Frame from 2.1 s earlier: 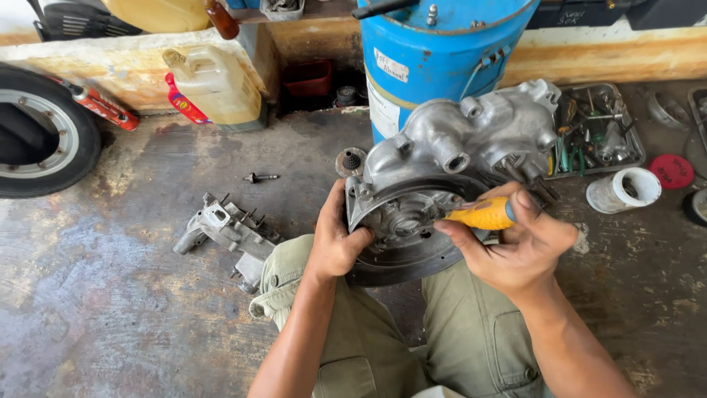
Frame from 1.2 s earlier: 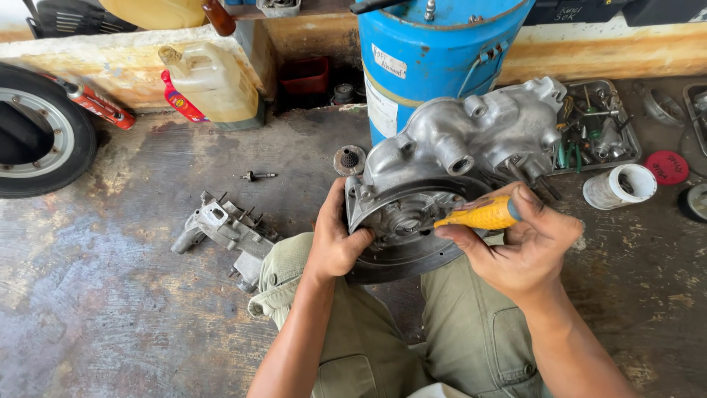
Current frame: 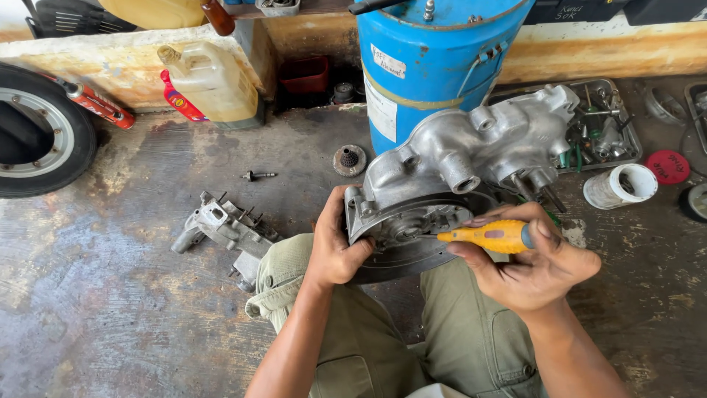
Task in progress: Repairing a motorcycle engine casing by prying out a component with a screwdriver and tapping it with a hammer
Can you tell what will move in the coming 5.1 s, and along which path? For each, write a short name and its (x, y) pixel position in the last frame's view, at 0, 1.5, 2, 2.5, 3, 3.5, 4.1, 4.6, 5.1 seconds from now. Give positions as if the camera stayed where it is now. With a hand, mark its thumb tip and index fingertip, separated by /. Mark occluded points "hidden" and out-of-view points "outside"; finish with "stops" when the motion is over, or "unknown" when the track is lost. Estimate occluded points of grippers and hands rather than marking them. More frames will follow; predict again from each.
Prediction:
silver engine casing half: (451, 180) (434, 184) (432, 185) (430, 186) (443, 184) (443, 184) (443, 184) (471, 196) (481, 201)
yellow-handled screwdriver: (489, 235) (442, 246) (424, 250) (420, 253) (424, 263) (420, 264) (426, 266) (464, 278) (466, 288)
left hand: (365, 244)/(367, 194) (367, 237)/(367, 189) (364, 238)/(364, 188) (364, 240)/(363, 191) (367, 248)/(363, 196) (366, 250)/(363, 194) (366, 249)/(364, 193) (370, 261)/(368, 208) (374, 252)/(370, 205)
right hand: (456, 242)/(538, 236) (419, 244)/(421, 236) (417, 241)/(420, 235) (419, 240)/(419, 236) (421, 247)/(414, 239) (425, 246)/(412, 238) (429, 250)/(414, 242) (453, 258)/(447, 247) (474, 292)/(458, 251)

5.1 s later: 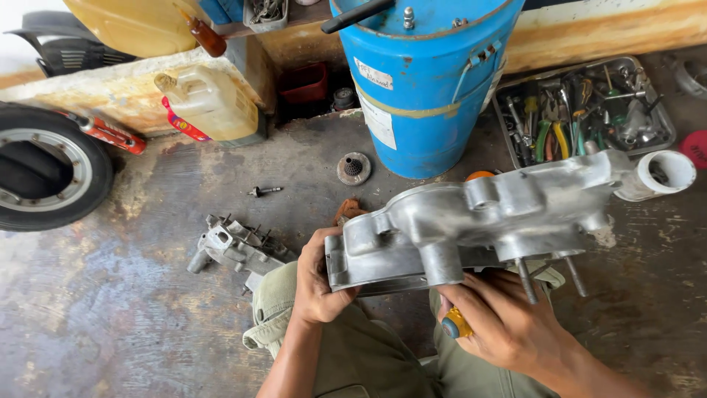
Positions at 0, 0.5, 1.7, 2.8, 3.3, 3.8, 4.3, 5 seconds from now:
silver engine casing half: (466, 227) (463, 228) (406, 204) (303, 240) (312, 231) (320, 235) (324, 240) (329, 231)
yellow-handled screwdriver: (455, 322) (460, 325) (474, 288) (444, 193) (434, 235) (445, 221) (418, 238) hidden
left hand: (356, 288)/(350, 237) (363, 284)/(357, 237) (333, 271)/(330, 219) (293, 257)/(272, 237) (304, 245)/(280, 228) (314, 245)/(291, 230) (315, 251)/(293, 234) (309, 242)/(296, 231)
right hand: (466, 323)/(442, 284) (469, 327)/(448, 287) (448, 281)/(443, 264) (451, 203)/(449, 191) (432, 240)/(437, 230) (436, 218)/(443, 218) (417, 246)/(421, 230) (378, 301)/(358, 254)

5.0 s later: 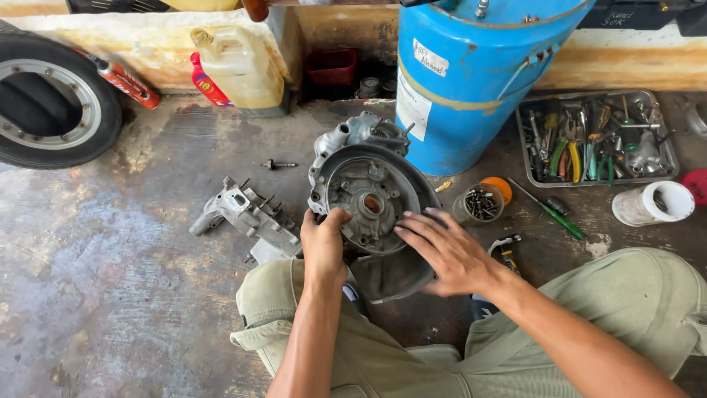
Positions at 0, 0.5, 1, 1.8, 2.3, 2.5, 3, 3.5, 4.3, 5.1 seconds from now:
silver engine casing half: (370, 205) (411, 208) (418, 218) (430, 222) (431, 221) (431, 219) (430, 201) (427, 203) (428, 195) (443, 231)
left hand: (352, 211)/(334, 201) (325, 200)/(316, 200) (339, 204)/(333, 194) (344, 220)/(326, 207) (347, 220)/(329, 208) (348, 219)/(330, 208) (338, 213)/(341, 220) (444, 243)/(410, 183) (446, 239)/(397, 175) (404, 214)/(359, 200)
right hand: (408, 280)/(397, 230) (443, 221)/(448, 194) (497, 192)/(490, 176) (538, 207)/(506, 172) (539, 202)/(510, 166) (536, 199)/(508, 162) (580, 179)/(486, 156) (480, 206)/(479, 180) (501, 206)/(504, 178) (505, 200)/(493, 157)

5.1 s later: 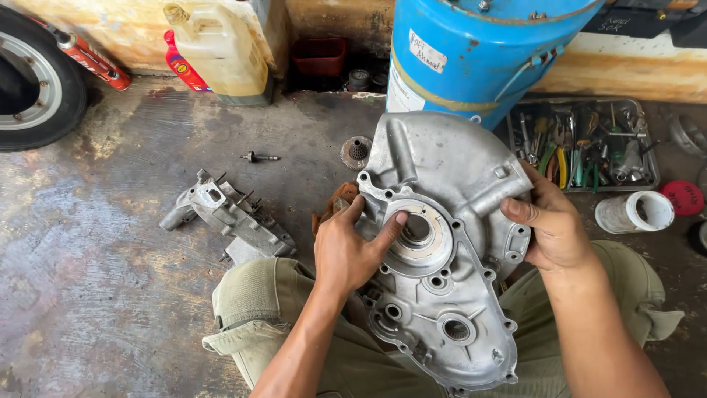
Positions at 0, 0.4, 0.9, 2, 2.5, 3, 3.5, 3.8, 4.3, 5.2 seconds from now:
silver engine casing half: (442, 238) (440, 235) (442, 238) (448, 245) (463, 255) (458, 251) (451, 236) (449, 234) (438, 223) (440, 217)
left hand: (403, 219)/(354, 200) (413, 225)/(375, 212) (404, 224)/(366, 216) (389, 226)/(363, 218) (369, 226)/(360, 216) (402, 236)/(380, 231) (413, 237)/(373, 226) (417, 240)/(376, 232) (410, 244)/(389, 231) (418, 232)/(345, 188)
right hand: (507, 209)/(496, 163) (502, 229)/(493, 170) (509, 213)/(500, 159) (509, 189)/(503, 150) (501, 171)/(486, 155) (501, 186)/(496, 137) (491, 212)/(497, 144) (496, 222)/(505, 149) (488, 246)/(503, 160) (500, 223)/(525, 145)

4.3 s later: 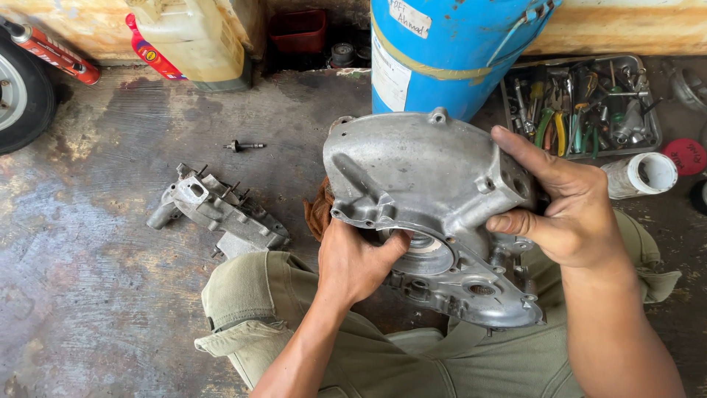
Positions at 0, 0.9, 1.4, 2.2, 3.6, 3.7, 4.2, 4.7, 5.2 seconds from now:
silver engine casing half: (433, 212) (435, 206) (432, 190) (429, 186) (459, 258) (449, 261) (427, 250) (420, 249) (420, 250)
left hand: (405, 236)/(382, 223) (412, 224)/(330, 181) (410, 206)/(392, 193) (408, 196)/(400, 195) (338, 226)/(372, 218) (321, 232)/(359, 225) (326, 240)/(367, 238) (327, 241)/(363, 254) (334, 240)/(356, 260)
right hand: (488, 234)/(502, 139) (500, 209)/(526, 121) (481, 201)/(514, 116) (478, 203)/(510, 118) (479, 147)/(466, 109) (477, 214)/(470, 184) (429, 251)/(410, 225) (440, 246)/(404, 223) (444, 242)/(406, 222)

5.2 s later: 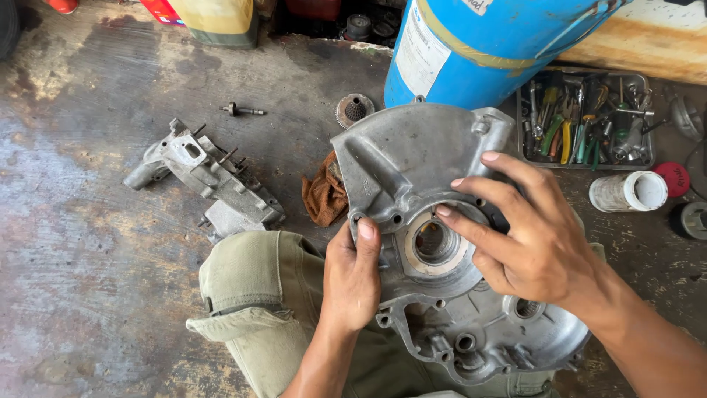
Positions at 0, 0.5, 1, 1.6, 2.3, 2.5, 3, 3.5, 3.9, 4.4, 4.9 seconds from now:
silver engine casing half: (455, 243) (451, 240) (452, 244) (451, 248) (452, 246) (453, 245) (445, 245) (340, 230) (429, 185) (517, 203) (494, 210)
claw hammer with black and yellow handle: hidden hidden hidden hidden hidden hidden hidden (517, 236) (490, 240) (479, 229) (608, 244)
left hand: (369, 225)/(381, 247) (359, 230)/(385, 234) (353, 229)/(384, 235) (355, 224)/(385, 224) (369, 234)/(383, 249) (367, 228)/(379, 249) (337, 224)/(372, 218) (250, 251)/(274, 243) (380, 202)/(361, 195) (476, 184)/(465, 199) (439, 195)/(436, 195)
right hand: (479, 237)/(445, 214) (492, 251)/(477, 236) (493, 249)/(472, 232) (456, 251)/(436, 213) (475, 244)/(445, 216) (475, 238)/(445, 213) (569, 209)/(547, 189) (553, 164)/(549, 151) (494, 223)/(494, 217) (477, 240)/(489, 231) (616, 264)/(641, 246)

